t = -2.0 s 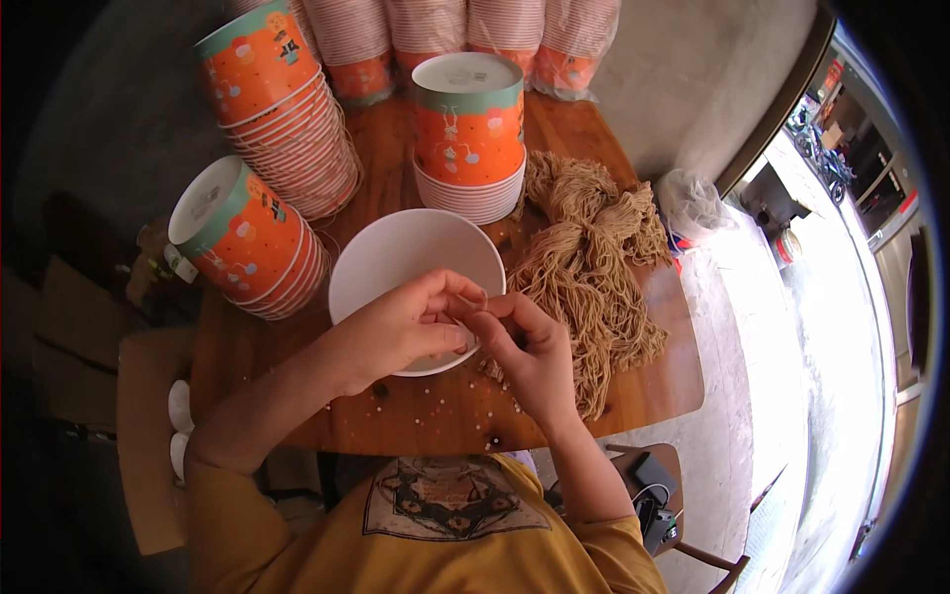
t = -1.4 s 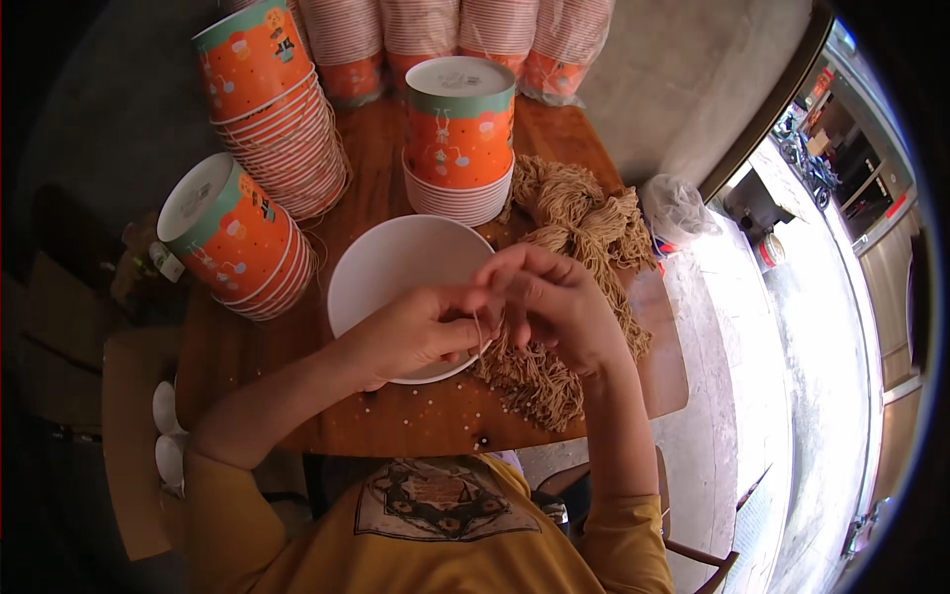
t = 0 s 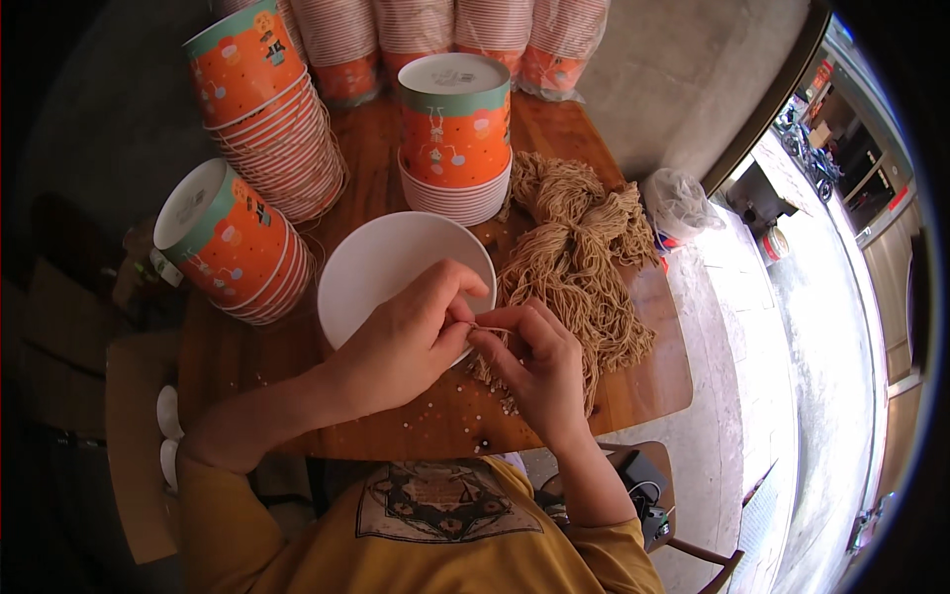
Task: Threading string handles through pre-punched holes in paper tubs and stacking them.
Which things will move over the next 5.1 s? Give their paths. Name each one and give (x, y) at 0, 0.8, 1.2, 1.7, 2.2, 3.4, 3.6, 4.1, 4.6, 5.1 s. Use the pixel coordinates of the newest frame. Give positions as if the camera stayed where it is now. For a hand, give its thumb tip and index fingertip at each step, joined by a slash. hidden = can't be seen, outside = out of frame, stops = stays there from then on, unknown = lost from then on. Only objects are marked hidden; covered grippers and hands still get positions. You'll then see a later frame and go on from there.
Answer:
tan string handle: (482, 328) (469, 337) (464, 339) (485, 334) (482, 331) (482, 352) (485, 347) (476, 340) (476, 346) (473, 347)
left hand: (460, 332)/(474, 296) (451, 336)/(459, 326) (451, 334)/(454, 322) (475, 336)/(470, 312) (478, 337)/(471, 311) unknown
right hand: (478, 341)/(488, 325) (480, 349)/(484, 340) (472, 353)/(481, 346) (488, 340)/(492, 333) (495, 353)/(497, 333) (506, 338)/(493, 345) (488, 355)/(495, 351) (490, 351)/(486, 349) (470, 361)/(485, 336) (480, 355)/(497, 339)

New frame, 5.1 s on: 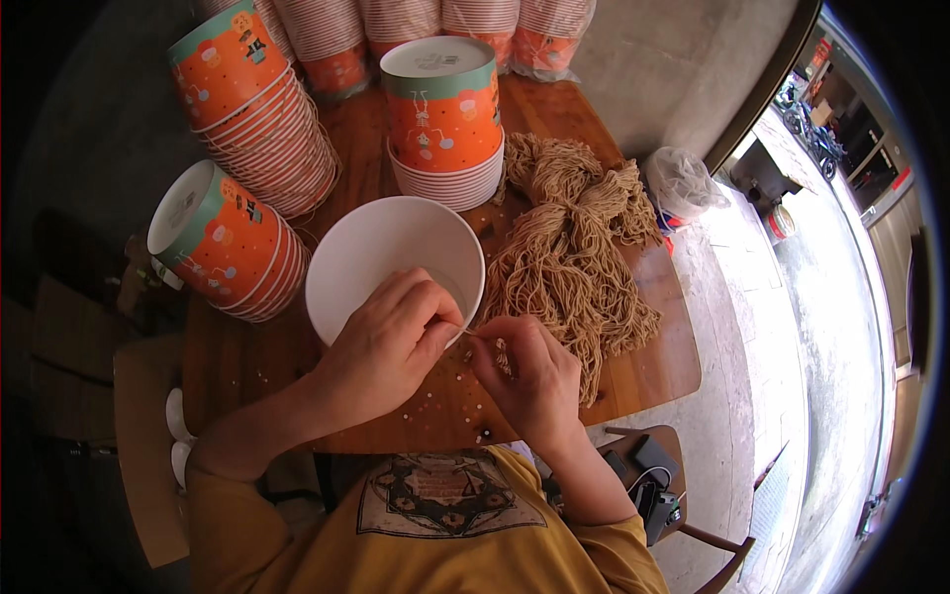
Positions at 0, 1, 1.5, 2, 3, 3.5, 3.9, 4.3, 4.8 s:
orange paper tub with white interior: (395, 279) (394, 280) (395, 277) (415, 283) (395, 261) (394, 264) (414, 267) (378, 273) (379, 272)
tan string handle: (466, 334) (458, 336) (465, 340) (412, 323) (400, 268) (400, 274) (397, 258) (435, 227) (439, 232)
left hand: (450, 329)/(444, 319) (443, 331)/(437, 324) (444, 335)/(428, 312) (363, 361)/(380, 347) (382, 329)/(375, 319) (374, 347)/(385, 332) (340, 328)/(351, 319) (315, 264)/(318, 259) (456, 372)/(470, 368)
right hand: (475, 342)/(491, 325) (469, 346)/(480, 332) (485, 359)/(492, 348) (438, 309)/(444, 299) (419, 235)/(428, 230) (420, 244)/(425, 239) (422, 241)/(427, 241) (538, 195)/(516, 197) (508, 209)/(479, 205)

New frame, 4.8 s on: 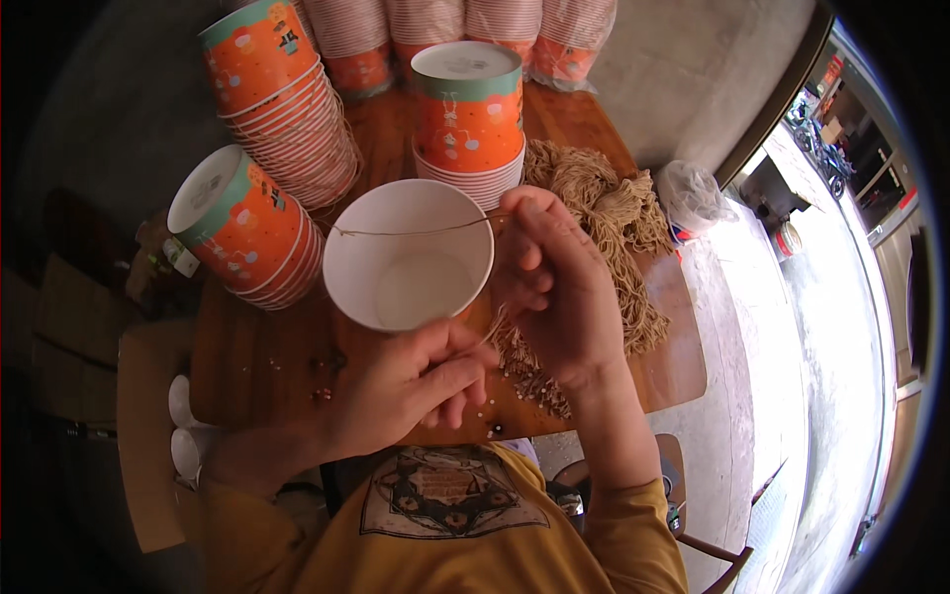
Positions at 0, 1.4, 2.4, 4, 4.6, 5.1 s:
orange paper tub with white interior: (408, 258) (403, 230) (403, 253) (412, 258) stops
tan string handle: (468, 224) (477, 222) (459, 252) (468, 236) (464, 240) (469, 251)
left hand: (476, 361)/(489, 359) (441, 278)/(440, 248) (397, 315)/(426, 279) (435, 314)/(443, 303) (432, 323)/(454, 282) (446, 307)/(458, 291)
right hand: (534, 205)/(508, 200) (500, 292)/(497, 289) (452, 339)/(446, 323) (465, 323)/(468, 321) (469, 308)/(480, 303) (466, 311)/(476, 304)

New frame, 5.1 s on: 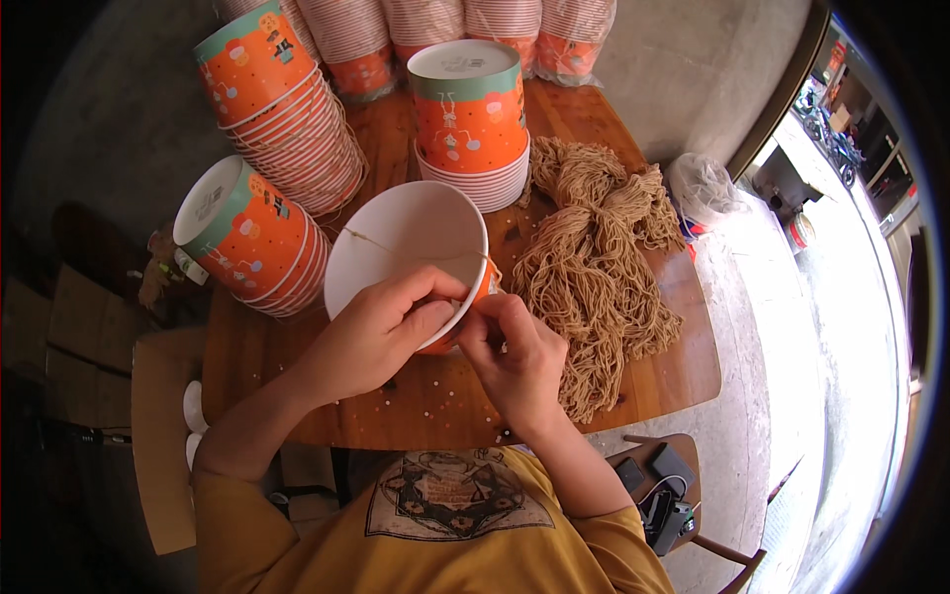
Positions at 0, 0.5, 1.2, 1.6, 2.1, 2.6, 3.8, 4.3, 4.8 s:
orange paper tub with white interior: (410, 267) (420, 269) (418, 281) (423, 279) (426, 279) (424, 280) (438, 283) (432, 276) (432, 276)
tan string handle: (472, 255) (490, 263) (483, 260) (492, 286) (513, 272) (500, 285) (516, 300) stops
left hand: (449, 313)/(462, 296) (454, 301)/(451, 292) (475, 314)/(495, 294) (501, 298)/(511, 298) (512, 306)/(515, 319) (516, 302)/(523, 286) (522, 295)/(526, 300) (509, 294)/(513, 285) (506, 307)/(514, 288)
right hand: (471, 316)/(481, 309) (498, 310)/(508, 290) (487, 298)/(475, 291) (513, 320)/(498, 297) (539, 260)/(538, 247) (524, 264)/(504, 256) (517, 334)/(522, 320) (536, 340)/(519, 311) (529, 313)/(537, 294)

